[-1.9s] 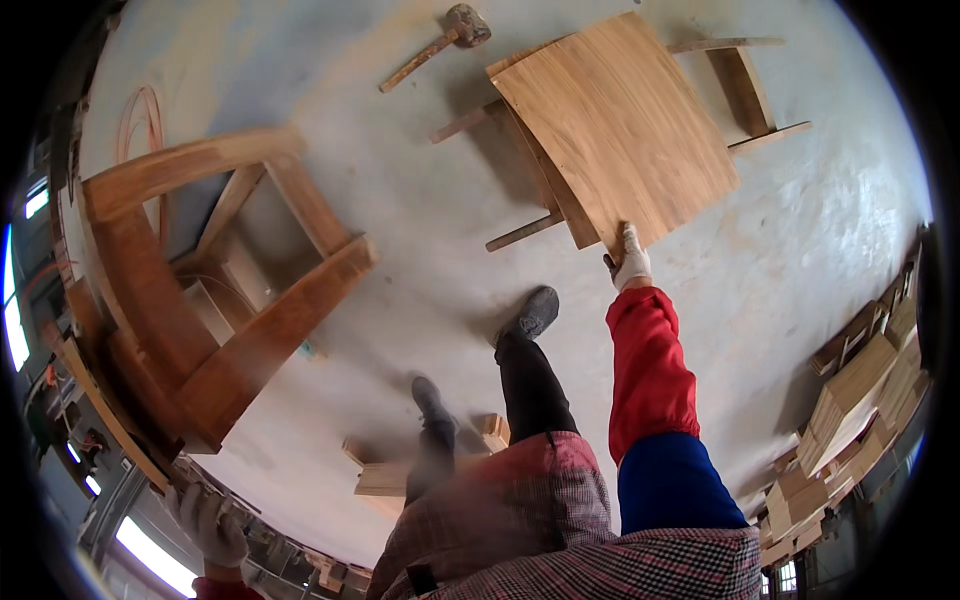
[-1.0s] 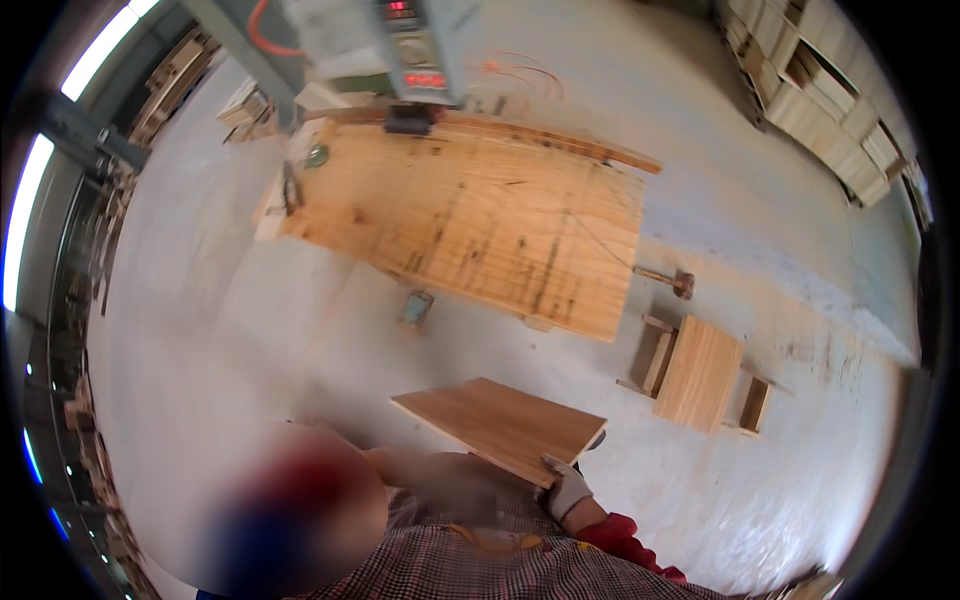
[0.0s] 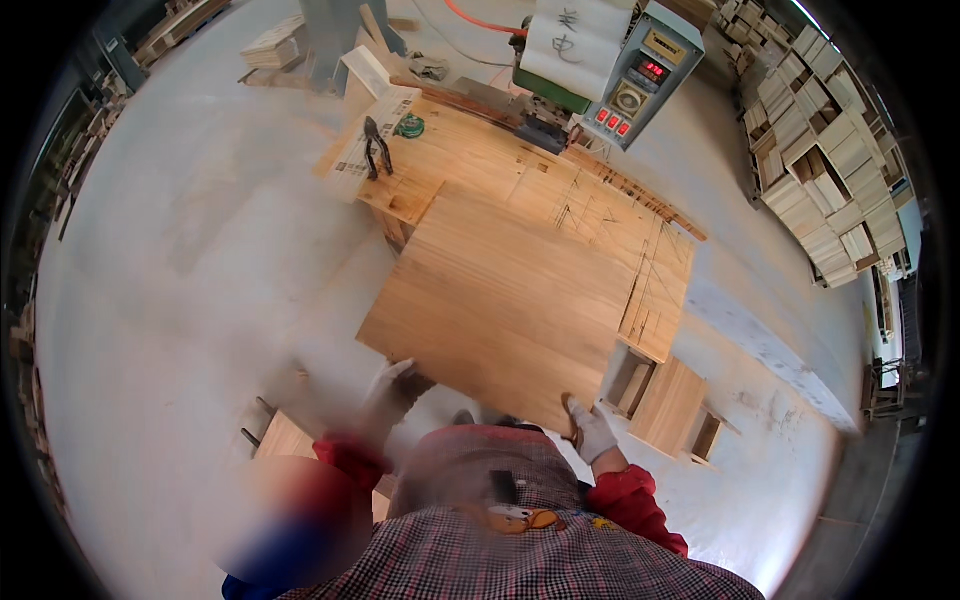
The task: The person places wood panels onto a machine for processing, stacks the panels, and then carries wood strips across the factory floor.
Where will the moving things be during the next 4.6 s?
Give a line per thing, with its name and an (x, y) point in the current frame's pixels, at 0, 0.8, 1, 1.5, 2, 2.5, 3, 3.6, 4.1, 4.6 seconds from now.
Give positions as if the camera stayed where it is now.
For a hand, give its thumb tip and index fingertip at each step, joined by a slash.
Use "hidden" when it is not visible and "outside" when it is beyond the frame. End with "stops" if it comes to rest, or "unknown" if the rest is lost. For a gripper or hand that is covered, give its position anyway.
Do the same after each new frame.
wood panel: (498, 304) (502, 210) stops
left hand: (411, 359)/(411, 342) (429, 239)/(426, 247) (430, 236)/(425, 243) (427, 230)/(426, 240) (434, 231)/(434, 244) (427, 233)/(427, 242) (410, 228)/(418, 241) stops
right hand: (572, 402)/(566, 396) (563, 330)/(594, 280) (562, 329)/(600, 277) (572, 339)/(612, 287) (578, 338)/(615, 286) (572, 336)/(609, 286) (561, 330)/(601, 283) stops

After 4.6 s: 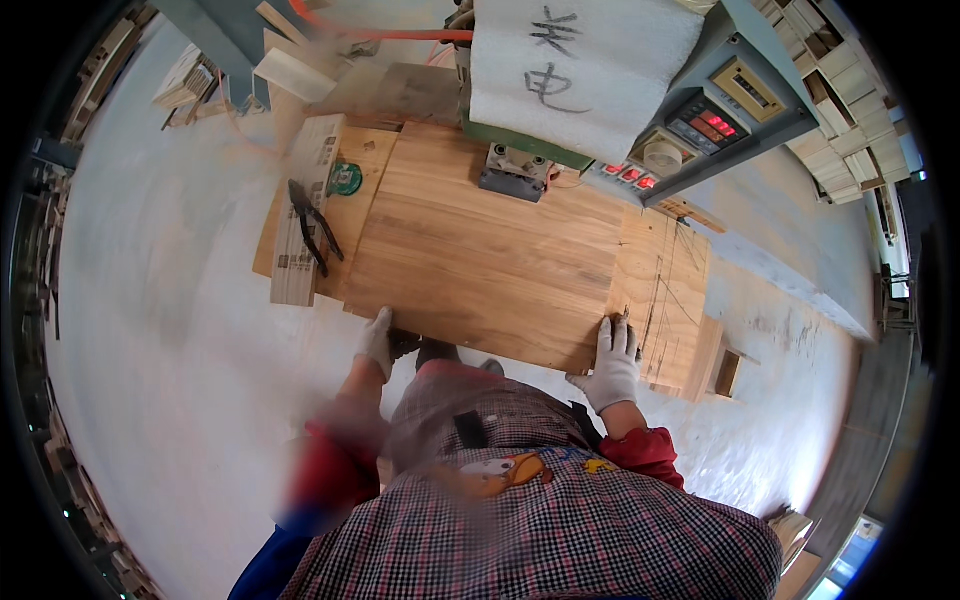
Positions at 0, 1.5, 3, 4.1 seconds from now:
wood panel: (486, 249) (486, 248) (405, 405) (327, 573)
left hand: (386, 305)/(400, 309) (383, 301)/(400, 308) (417, 537)/(429, 519) (428, 546)/(433, 539)
right hand: (575, 378)/(612, 319) (574, 377)/(611, 317) (537, 407)/(526, 386) (311, 534)/(312, 532)

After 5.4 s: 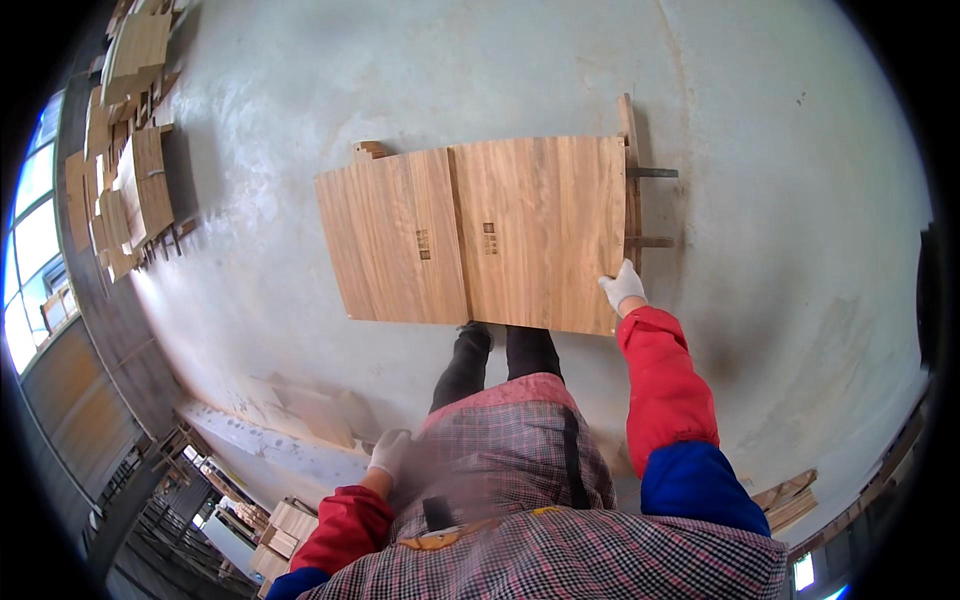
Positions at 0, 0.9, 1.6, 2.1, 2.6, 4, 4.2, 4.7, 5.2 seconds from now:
wood panel: (540, 232) (605, 168) stops
wood panel: (321, 421) (321, 421) (321, 421) (321, 421) (331, 415) (361, 540) (389, 557) outside (438, 558)
left hand: (405, 438)/(406, 433) (402, 426)/(409, 422) (357, 532)/(354, 534) (367, 538)/(370, 538) (371, 548)/(377, 548) (385, 499)/(395, 500) (423, 509)/(436, 510) (467, 563)/(491, 563) (428, 547)/(436, 538)
right hand: (606, 279)/(619, 264) (591, 330)/(590, 322) (328, 384)/(328, 370) (330, 391)/(326, 381) (347, 380)/(339, 370) (344, 508)/(342, 503) (372, 547)/(374, 541) (380, 534)/(391, 524) (372, 535)/(380, 535)

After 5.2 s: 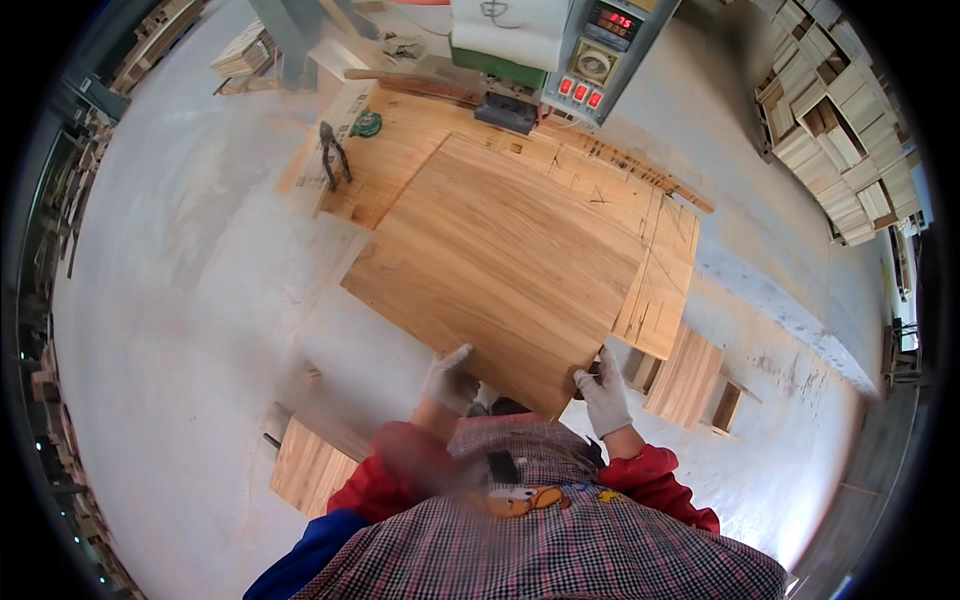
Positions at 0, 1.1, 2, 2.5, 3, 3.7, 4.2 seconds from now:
wood panel: (502, 273) (494, 209) (495, 210) (497, 208) (467, 195) stops
left hand: (467, 345)/(466, 335) (402, 239)/(406, 250) (395, 231)/(406, 246) (393, 229)/(406, 248) (392, 229)/(408, 247) (378, 232)/(392, 247) (372, 236)/(385, 252)
right hand: (581, 377)/(595, 345) (578, 340)/(619, 285) (569, 336)/(612, 277) (567, 335)/(611, 277) unknown

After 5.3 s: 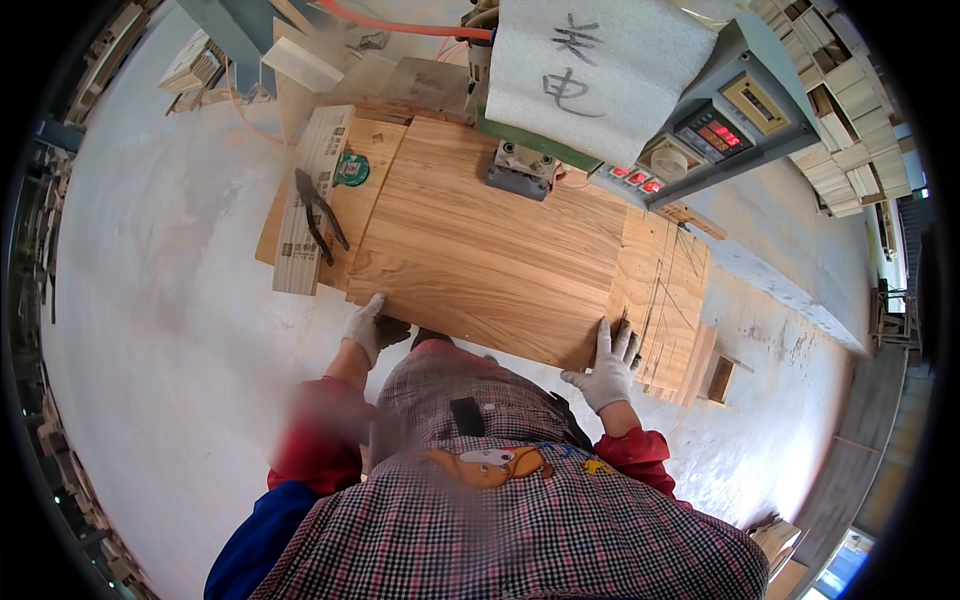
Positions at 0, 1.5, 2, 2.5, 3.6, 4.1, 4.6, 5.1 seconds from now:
wood panel: (487, 244) (489, 244) (486, 242) (498, 252) (363, 586) (335, 526) (340, 507) (330, 512)
left hand: (379, 293)/(394, 304) (376, 288)/(392, 299) (374, 284)/(392, 298) (399, 305)/(412, 314) (363, 571)/(332, 564) (356, 575)/(353, 568) (384, 549)/(389, 540) (529, 535)/(529, 531)

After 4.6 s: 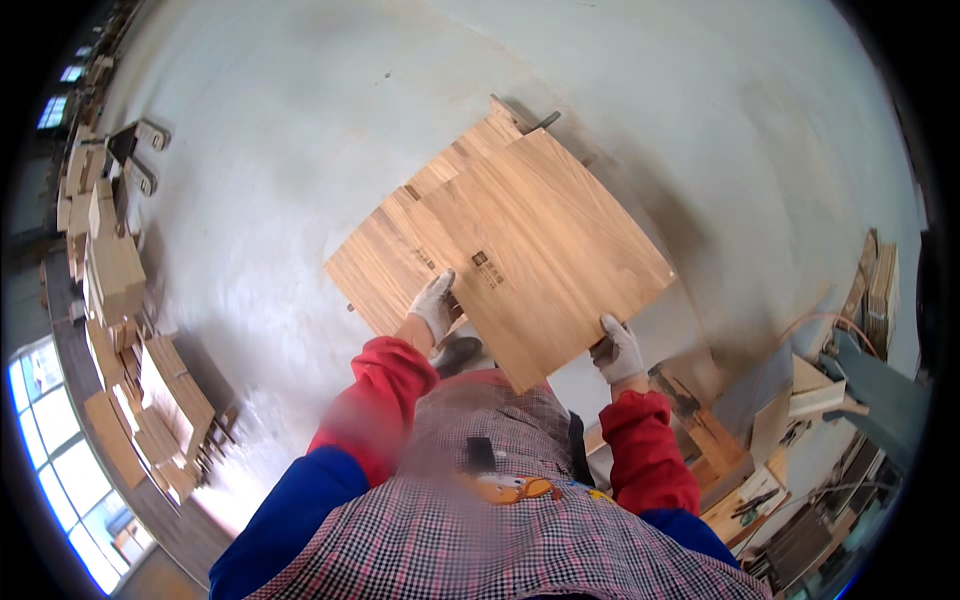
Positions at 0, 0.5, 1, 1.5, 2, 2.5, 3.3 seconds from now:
wood panel: (543, 255) (513, 188) (510, 202) stops
left hand: (448, 276)/(452, 276) (383, 422)/(388, 423) (413, 448)/(410, 439) (381, 374)/(384, 364) (429, 348)/(422, 348) (517, 572)/(533, 579) (539, 598)/outside
right hand: (606, 318)/(602, 314) (559, 229)/(563, 221) (559, 245)/(563, 240) (571, 378)/(572, 373) (457, 488)/(460, 484) (415, 489)/(416, 484) (429, 461)/(423, 461)

